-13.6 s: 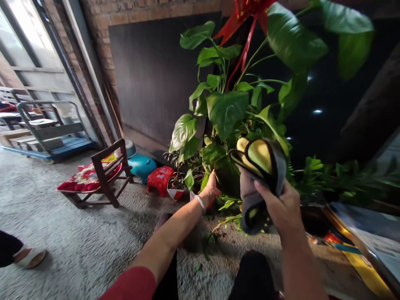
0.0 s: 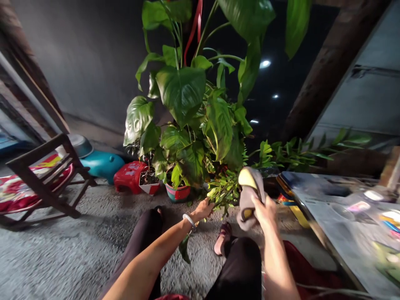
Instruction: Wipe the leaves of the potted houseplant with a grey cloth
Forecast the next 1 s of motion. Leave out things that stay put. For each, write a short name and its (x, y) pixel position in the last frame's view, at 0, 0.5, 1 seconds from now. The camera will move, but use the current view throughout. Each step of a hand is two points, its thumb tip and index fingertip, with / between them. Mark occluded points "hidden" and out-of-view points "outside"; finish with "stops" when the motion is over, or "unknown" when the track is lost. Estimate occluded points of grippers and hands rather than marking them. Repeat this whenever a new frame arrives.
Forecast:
left hand: (216, 204)/(215, 203) (208, 206)/(206, 204) (239, 163)/(237, 156)

